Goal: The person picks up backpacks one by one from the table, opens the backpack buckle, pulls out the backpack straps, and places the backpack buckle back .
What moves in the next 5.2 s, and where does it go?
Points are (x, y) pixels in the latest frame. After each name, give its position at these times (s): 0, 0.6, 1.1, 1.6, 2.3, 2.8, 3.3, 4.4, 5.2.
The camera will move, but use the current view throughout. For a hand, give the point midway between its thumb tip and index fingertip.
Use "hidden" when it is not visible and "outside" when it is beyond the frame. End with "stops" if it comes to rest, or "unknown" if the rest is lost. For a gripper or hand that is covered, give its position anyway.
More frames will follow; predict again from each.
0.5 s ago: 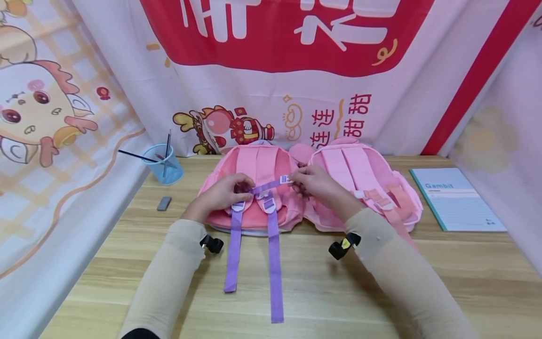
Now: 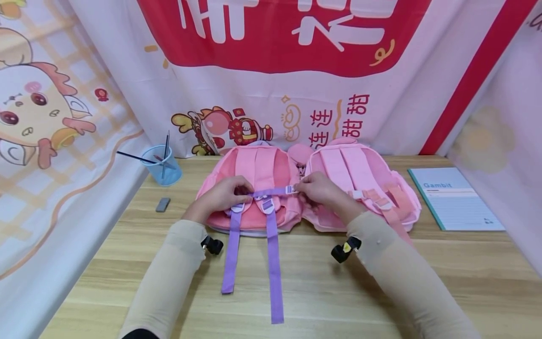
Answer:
purple backpack chest strap with buckle: (271, 192) (274, 194) (276, 191) (280, 191) (284, 194) stops
left hand: (249, 195) (250, 195) (252, 194) (258, 186) (287, 182) (308, 184) (326, 186) (346, 195) (346, 193)
right hand: (292, 192) (295, 197) (304, 192) (324, 186) (350, 185) (361, 186) (363, 188) (355, 194) (357, 193)

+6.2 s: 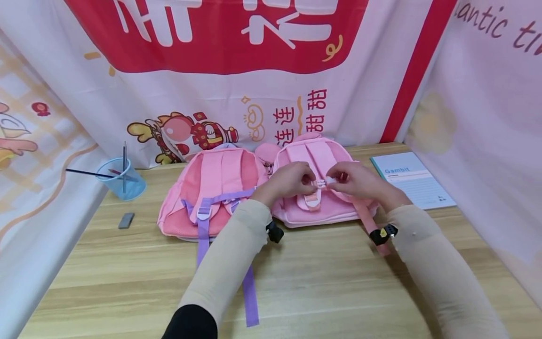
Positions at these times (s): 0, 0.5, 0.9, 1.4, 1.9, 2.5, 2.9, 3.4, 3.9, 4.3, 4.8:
salmon-pink backpack chest strap with buckle: (319, 184) (319, 184) (319, 183) (320, 181) (319, 175) (318, 171) (319, 170) stops
left hand: (311, 186) (311, 186) (311, 185) (311, 183) (312, 176) (310, 170) stops
right hand: (322, 183) (331, 178) (334, 180) (335, 181) (324, 181) (319, 182) (321, 177) (320, 174) (328, 161) (323, 166) (321, 165)

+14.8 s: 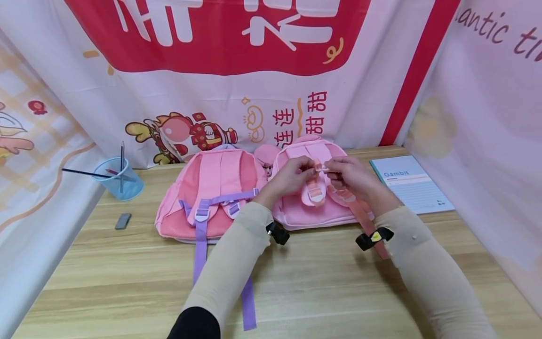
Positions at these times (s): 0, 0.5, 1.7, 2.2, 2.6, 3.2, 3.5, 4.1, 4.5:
left hand: (312, 171) (313, 172) (310, 181) (312, 172) (317, 160) stops
right hand: (320, 165) (322, 164) (324, 161) (326, 160) (326, 159) (330, 160) (328, 164) (326, 163) (323, 161)

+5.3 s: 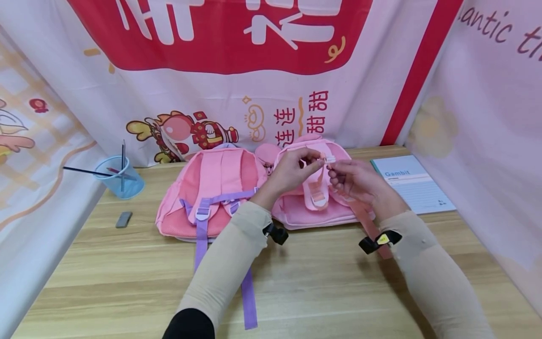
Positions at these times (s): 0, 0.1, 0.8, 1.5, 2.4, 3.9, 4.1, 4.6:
left hand: (319, 161) (319, 162) (320, 164) (322, 164) (321, 171) (316, 175) stops
right hand: (324, 163) (323, 163) (327, 158) (327, 161) (329, 161) (337, 155) stops

